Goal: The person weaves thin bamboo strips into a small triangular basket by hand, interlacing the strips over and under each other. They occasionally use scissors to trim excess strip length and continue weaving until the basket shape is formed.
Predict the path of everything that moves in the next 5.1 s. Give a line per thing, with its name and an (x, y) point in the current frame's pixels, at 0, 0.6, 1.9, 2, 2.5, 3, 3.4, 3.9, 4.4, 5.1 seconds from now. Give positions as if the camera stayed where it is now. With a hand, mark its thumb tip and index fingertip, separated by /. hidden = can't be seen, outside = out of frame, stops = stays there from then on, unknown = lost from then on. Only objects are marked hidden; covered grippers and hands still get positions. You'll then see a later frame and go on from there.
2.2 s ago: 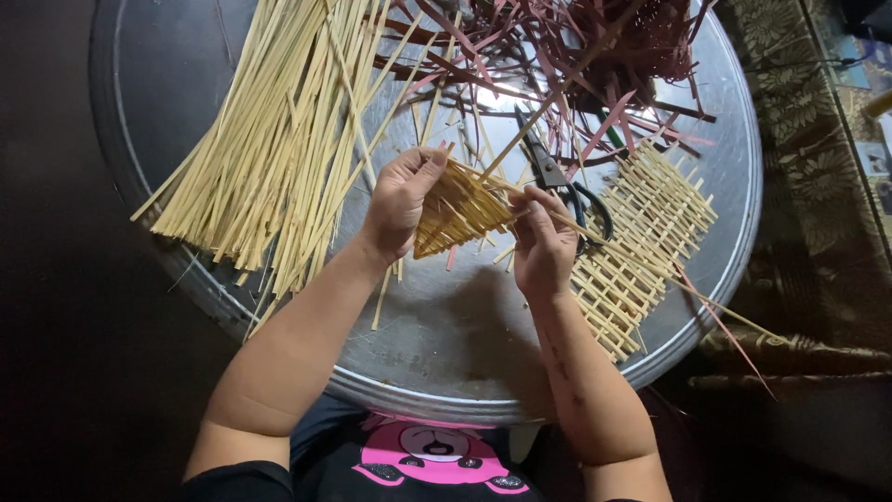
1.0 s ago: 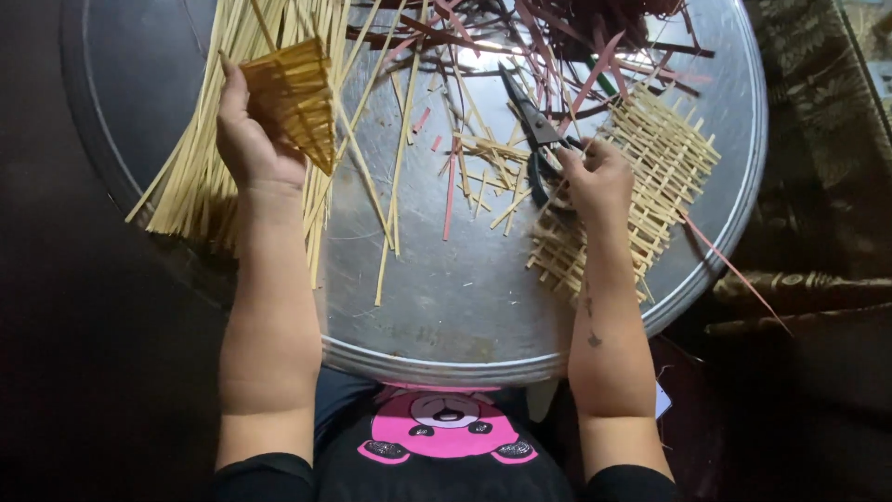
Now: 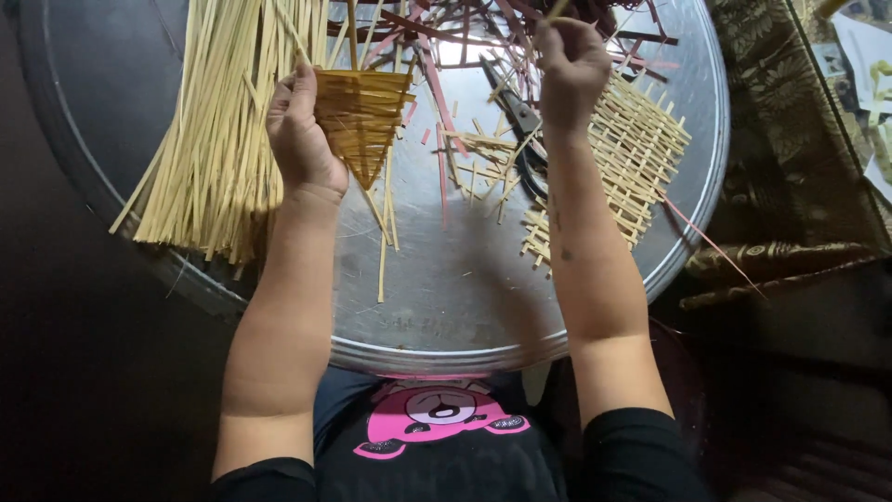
triangular woven bamboo basket: (362, 119) (363, 119) (409, 148) (410, 153) (421, 167) (435, 200) (447, 221) (444, 226) (444, 225) (440, 170)
thin bamboo weaving strip: (552, 17) (468, 122) (469, 139) (468, 137) hidden hidden hidden hidden hidden hidden
left hand: (305, 64)/(317, 77) (308, 64)/(322, 75) (377, 92)/(386, 102) (386, 98)/(392, 115) (407, 105)/(412, 121) (440, 144)/(444, 154) (476, 177)/(481, 180) (470, 184)/(479, 184) (479, 172)/(475, 184) (431, 115)/(435, 133)
right hand: (538, 31)/(535, 31) (500, 147)/(490, 138) (493, 125)/(490, 122) (486, 125)/(488, 122) (484, 103)/(480, 104) (496, 142)/(490, 134) (491, 173)/(487, 160) (474, 190)/(476, 177) (470, 184)/(474, 176) (490, 180)/(484, 168)

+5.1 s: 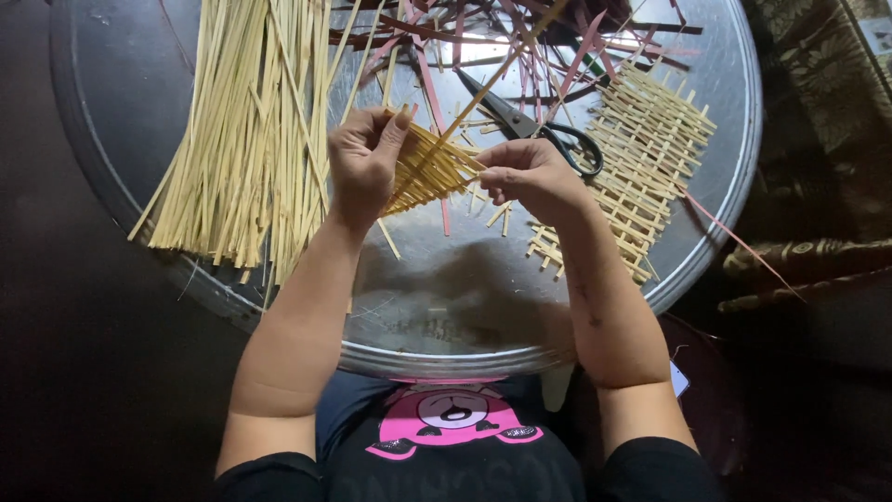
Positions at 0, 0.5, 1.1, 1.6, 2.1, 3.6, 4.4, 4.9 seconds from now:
left hand: (408, 113)/(415, 131) (414, 115)/(421, 137) (410, 115)/(414, 130) (382, 103)/(392, 118) (389, 104)/(395, 120) (413, 116)/(418, 134) (387, 107)/(396, 126) (389, 106)/(395, 124)
right hand: (482, 177)/(477, 165) (475, 160)/(479, 151) (482, 172)/(474, 159) (482, 149)/(476, 149) (482, 162)/(481, 158) (486, 163)/(485, 146) (487, 155)/(484, 149) (487, 157)/(481, 155)

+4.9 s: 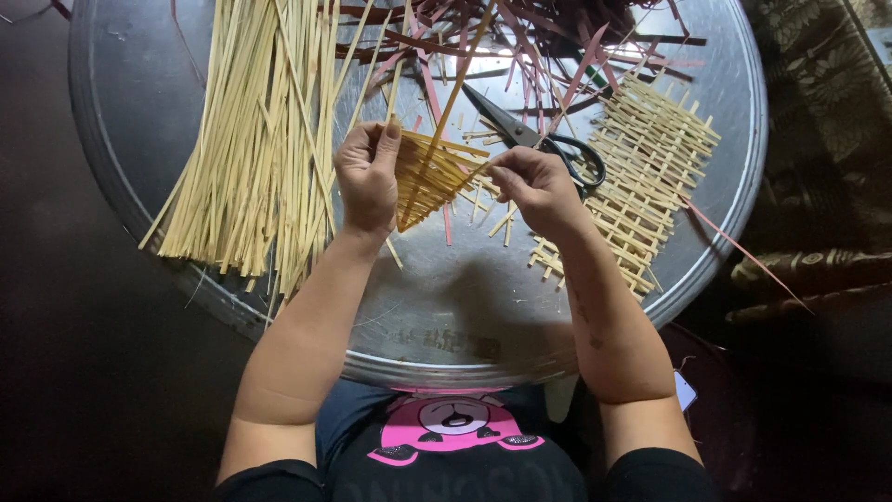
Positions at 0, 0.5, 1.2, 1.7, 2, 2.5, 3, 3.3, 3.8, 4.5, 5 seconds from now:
triangular woven bamboo basket: (432, 172) (427, 169) (436, 169) (432, 171) (430, 174) (429, 176) (439, 177) (396, 158) (426, 170) (431, 170) (389, 146)
left hand: (392, 121)/(398, 138) (390, 124)/(398, 140) (395, 134)/(401, 146) (386, 124)/(397, 139) (385, 123)/(392, 141) (380, 122)/(389, 138) (394, 121)/(401, 138) (351, 111)/(361, 126) (383, 121)/(391, 140) (391, 124)/(401, 144) (337, 108)/(346, 125)
right hand: (489, 169)/(483, 168) (481, 170)/(480, 166) (490, 164)/(483, 163) (491, 156)/(485, 161) (488, 158)/(481, 167) (495, 161)/(484, 165) (511, 141)/(501, 149) (596, 119)/(587, 126) (502, 146)/(499, 143) (497, 154)/(494, 156) (548, 182)/(547, 145)

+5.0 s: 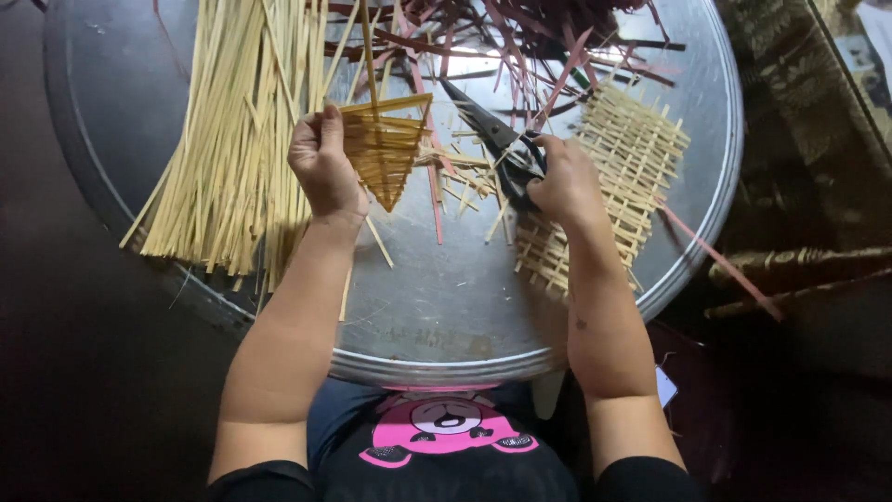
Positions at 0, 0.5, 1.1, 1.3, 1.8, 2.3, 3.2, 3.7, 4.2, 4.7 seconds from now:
triangular woven bamboo basket: (383, 145) (370, 139) (309, 117) (307, 117) (321, 120) (341, 126) (372, 133) (372, 134) (402, 157) (415, 167)
black-handled scissors: (502, 138) (492, 126) (437, 152) (424, 164) (421, 170) (424, 166) (426, 162) (428, 168) (507, 125) (493, 140)
left hand: (331, 107)/(340, 124) (310, 96)/(318, 116) (245, 93)/(263, 106) (240, 95)/(259, 102) (260, 103)/(272, 107) (282, 108)/(296, 112) (317, 108)/(332, 115) (317, 103)/(332, 117) (376, 105)/(382, 125) (385, 117)/(389, 134)
right hand: (538, 182)/(537, 145) (521, 179)/(527, 141) (435, 208)/(445, 202) (435, 216)/(435, 202) (409, 236)/(438, 204) (411, 230)/(444, 202) (409, 226)/(444, 198) (413, 220)/(433, 204) (505, 171)/(533, 151) (507, 178)/(523, 157)

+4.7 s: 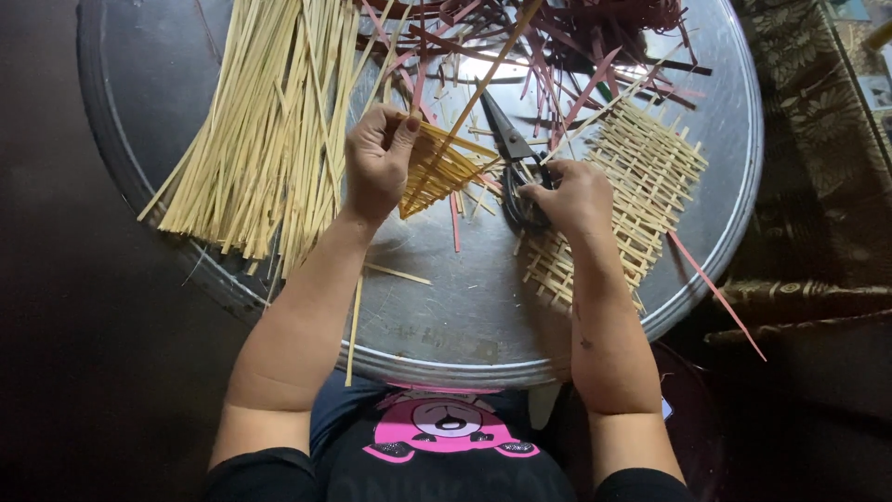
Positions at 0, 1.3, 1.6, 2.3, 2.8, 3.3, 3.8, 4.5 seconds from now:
triangular woven bamboo basket: (439, 167) (443, 193) (443, 195) (438, 201) (439, 200) (440, 208) stops
left hand: (415, 116)/(417, 132) (447, 136)/(444, 150) (452, 142)/(446, 154) (457, 146)/(448, 157) (453, 149)/(445, 162) (461, 159)/(454, 172) stops
right hand: (524, 187)/(542, 167) (485, 191)/(484, 195) (482, 204)/(485, 208) (472, 212)/(473, 217) (475, 208)/(481, 200) (470, 225)/(473, 219) (475, 231)/(481, 224) (475, 234)/(480, 228)

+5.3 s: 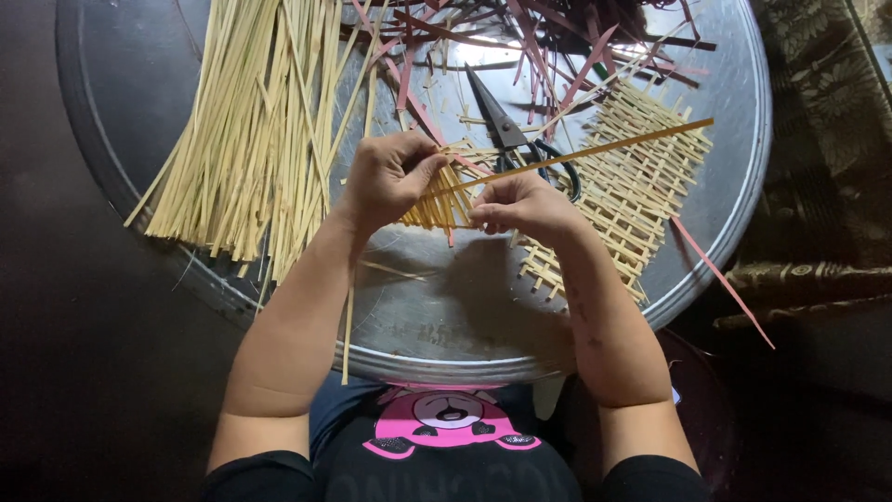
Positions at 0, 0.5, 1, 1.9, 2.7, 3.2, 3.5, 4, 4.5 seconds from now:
triangular woven bamboo basket: (433, 202) (435, 201) (435, 205) (440, 209) (442, 188) (438, 182) (440, 184) stops
left hand: (446, 152)/(443, 161) (449, 155)/(445, 162) (450, 153)/(448, 160) (470, 188)/(465, 172) (458, 155)/(446, 141) (445, 142)/(435, 127) (442, 143)/(435, 127) (443, 145)/(436, 129) (449, 145)/(441, 131)
right hand: (469, 221)/(473, 217) (468, 219)/(470, 214) (466, 223)/(467, 214) (472, 210)/(471, 201) (484, 172)/(485, 154) (496, 161)/(489, 156) (497, 166)/(489, 164) (495, 167)/(492, 167) (504, 172)/(498, 163)

